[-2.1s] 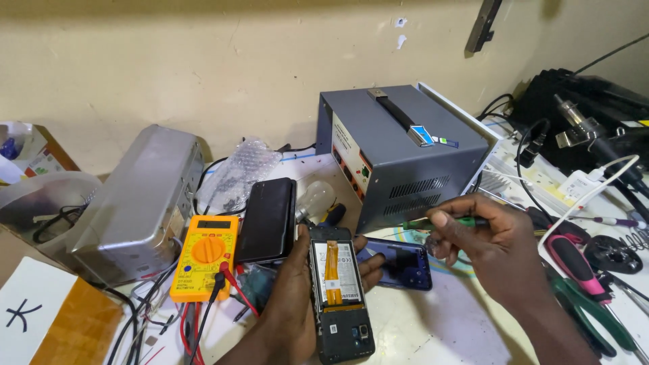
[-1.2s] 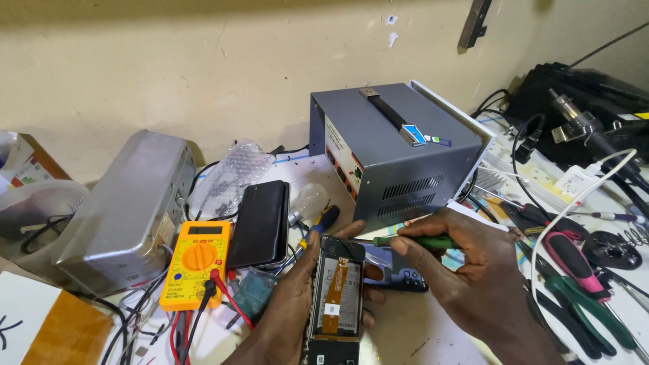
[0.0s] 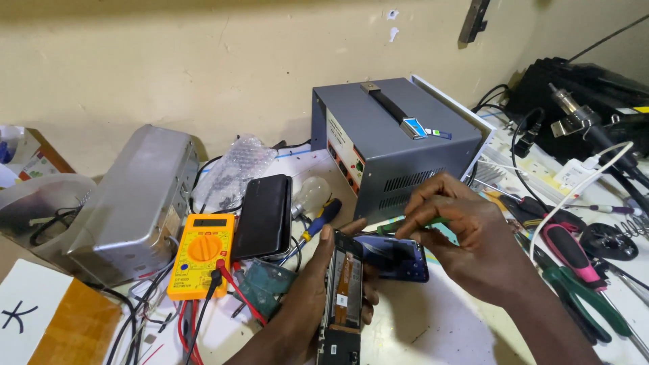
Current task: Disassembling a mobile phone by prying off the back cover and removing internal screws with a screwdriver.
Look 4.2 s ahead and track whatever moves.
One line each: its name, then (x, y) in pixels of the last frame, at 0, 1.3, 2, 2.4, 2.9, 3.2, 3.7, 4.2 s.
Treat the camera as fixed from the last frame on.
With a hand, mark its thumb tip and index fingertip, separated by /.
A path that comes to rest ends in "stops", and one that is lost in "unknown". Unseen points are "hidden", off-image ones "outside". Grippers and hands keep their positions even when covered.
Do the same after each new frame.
opened Samsung phone with exposed battery: (343, 302) (347, 306) (351, 305) (341, 297) (330, 286) (331, 285) (335, 290) (336, 289)
green-handled precision screwdriver: (414, 223) (415, 225) (422, 231) (432, 224) (432, 229) (437, 222) (426, 231) (391, 239)
small black speaker cover plate: (349, 244) (351, 247) (354, 249) (341, 240) (320, 227) (319, 227) (337, 231) (338, 231)
left hand: (329, 225)/(366, 220) (329, 227)/(366, 222) (335, 229)/(369, 224) (312, 225)/(363, 241) (284, 222)/(352, 225) (286, 222)/(354, 227) (306, 222)/(356, 220) (307, 218)/(353, 206)
right hand: (417, 231)/(400, 238) (410, 240)/(407, 222) (417, 222)/(416, 232) (424, 235)/(427, 219) (423, 241)/(425, 230) (435, 232)/(437, 219) (411, 232)/(414, 227) (384, 239)/(385, 231)

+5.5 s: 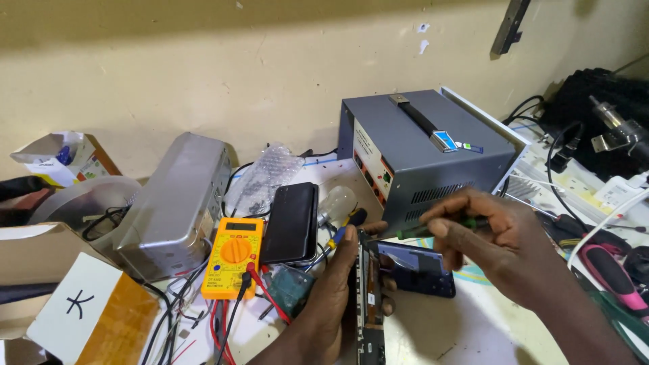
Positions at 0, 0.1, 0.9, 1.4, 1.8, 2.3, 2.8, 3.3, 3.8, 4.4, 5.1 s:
opened Samsung phone with exposed battery: (370, 302) (371, 302) (369, 303) (351, 288) (356, 293) (360, 292) (358, 298) stops
green-handled precision screwdriver: (434, 228) (435, 229) (449, 229) (461, 249) (474, 258) (451, 242) (426, 224) (421, 233) stops
small black speaker cover plate: (369, 244) (368, 244) (367, 244) (348, 231) (357, 234) (357, 235) (365, 243) stops
left hand: (350, 227)/(384, 225) (350, 229)/(386, 226) (350, 230)/(384, 227) (315, 225)/(377, 230) (327, 224)/(387, 233) (327, 225)/(388, 239) (342, 228)/(381, 226) (341, 224)/(386, 223) (344, 223)/(384, 220) (345, 224)/(386, 224) (349, 227)/(386, 224)
right hand: (436, 228)/(428, 227) (428, 244)/(427, 224) (440, 245)/(443, 230) (453, 262)/(452, 249) (465, 268)/(467, 257) (601, 247)/(601, 244) (422, 228)/(422, 218) (415, 237)/(414, 228) (417, 234)/(413, 222) (419, 231)/(416, 223) (414, 237)/(409, 228)

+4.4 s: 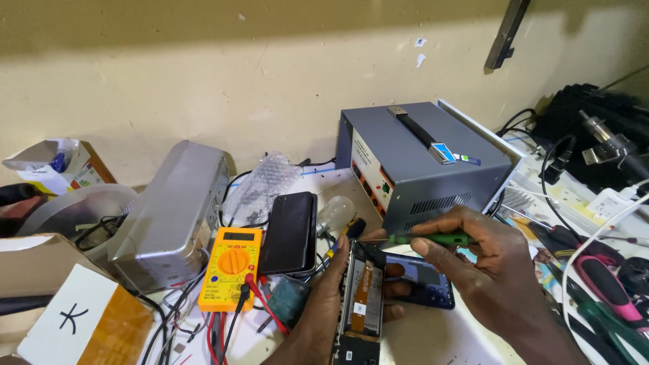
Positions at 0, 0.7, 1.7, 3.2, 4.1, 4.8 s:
opened Samsung phone with exposed battery: (360, 309) (362, 309) (367, 312) (349, 300) (350, 302) (364, 309)
green-handled precision screwdriver: (423, 239) (422, 239) (434, 232) (464, 242) (438, 323) (421, 325)
small black speaker cover plate: (368, 252) (369, 253) (371, 254) (349, 242) (346, 242) (361, 250)
left hand: (344, 234)/(385, 234) (348, 237)/(385, 234) (353, 239)/(389, 237) (317, 230)/(373, 241) (320, 235)/(370, 229) (373, 285)/(384, 240)
right hand: (419, 242)/(416, 233) (415, 248)/(410, 238) (433, 246)/(428, 224) (460, 247)/(460, 238) (432, 334)/(430, 323) (413, 279)/(404, 275)

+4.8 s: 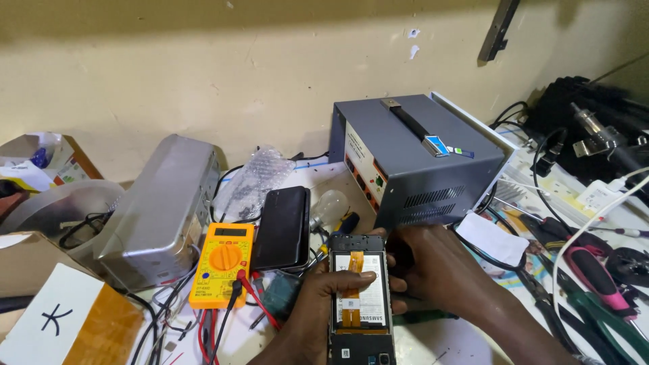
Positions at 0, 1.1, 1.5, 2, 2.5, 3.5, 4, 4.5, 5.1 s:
opened Samsung phone with exposed battery: (360, 302) (370, 294) (369, 293) (370, 294) (367, 292) (372, 304) (369, 302) (375, 304) (377, 306)
small black speaker cover plate: (357, 243) (367, 239) (362, 238) (363, 240) (358, 239) (383, 249) (410, 258) stops
thin metal pry tool: hidden (406, 237) (397, 238) (394, 239) (389, 238) hidden hidden hidden hidden
left hand: (369, 278)/(379, 233) (390, 263)/(366, 230) (382, 261)/(362, 232) (382, 264)/(362, 232) (378, 265)/(355, 231) (381, 268)/(367, 229) (373, 261)/(359, 228) (371, 263)/(366, 231) (361, 305)/(367, 226)
right hand: (409, 272)/(400, 268) (414, 235)/(409, 218) (410, 236)/(421, 240) (398, 238)/(416, 243) (400, 236)/(412, 233) (389, 258)/(374, 248) (421, 253)/(419, 264) (435, 239)/(426, 234) (363, 269)/(367, 280)

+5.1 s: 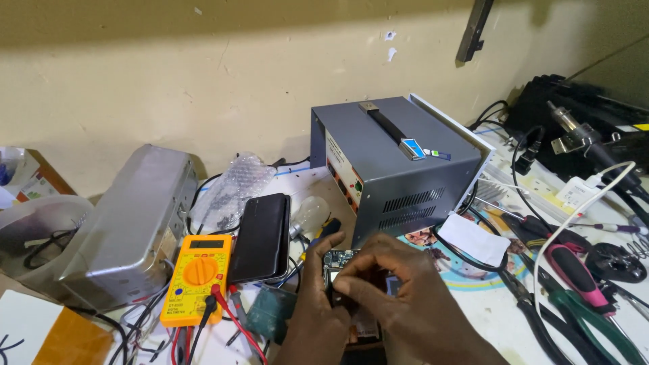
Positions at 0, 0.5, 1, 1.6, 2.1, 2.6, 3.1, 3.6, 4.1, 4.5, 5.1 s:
opened Samsung phone with exposed battery: (355, 315) (342, 313) (347, 314) (336, 310) (336, 310) (336, 311) (336, 311) (337, 312) (338, 313) (340, 314) (347, 316)
left hand: (338, 315)/(344, 232) (357, 293)/(337, 235) (361, 304)/(343, 237) (355, 272)/(325, 237) (356, 269)/(327, 240) (358, 272)/(331, 243) (358, 272)/(332, 243) (357, 273)/(333, 242) (357, 275)/(334, 246) (361, 288)/(347, 244) (368, 289)/(359, 244)
right hand: (337, 279)/(342, 291) (406, 281)/(407, 282) (386, 275)/(381, 271) (393, 265)/(389, 254) (387, 281)/(379, 257) (389, 283)/(381, 259) (389, 282)/(380, 260) (390, 282)/(382, 260) (392, 281)/(382, 257) (388, 273)/(379, 258) (407, 238)/(396, 215)

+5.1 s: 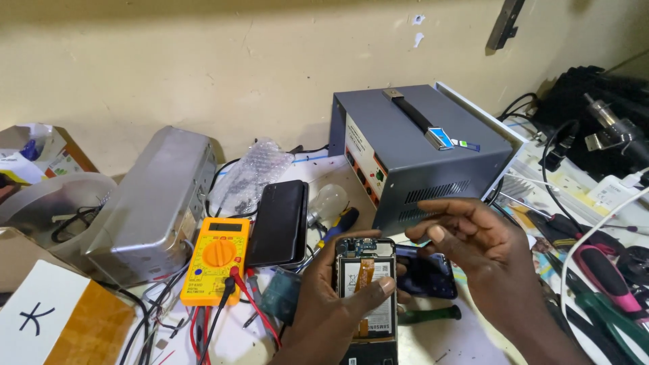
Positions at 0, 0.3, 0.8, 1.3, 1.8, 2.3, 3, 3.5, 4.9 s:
opened Samsung phone with exposed battery: (367, 306) (368, 305) (371, 307) (377, 309) (377, 312) (380, 315) stops
thin metal pry tool: (428, 241) (432, 246) (424, 242) (414, 251) (416, 251) (419, 255) (415, 261) (418, 259) hidden
left hand: (391, 280)/(381, 235) (392, 275)/(380, 235) (393, 273)/(341, 234) (399, 285)/(376, 232) (369, 286)/(365, 241) (370, 257)/(374, 236) (396, 291)/(388, 247) (390, 304)/(394, 251) (387, 293)/(416, 270)
right hand: (431, 231)/(420, 207) (443, 229)/(425, 223) (397, 253)/(403, 231) (393, 253)/(395, 253) (390, 252)/(392, 255) (391, 253)/(397, 257) (384, 276)/(390, 259) (386, 270)/(391, 256) (426, 226)/(399, 230)

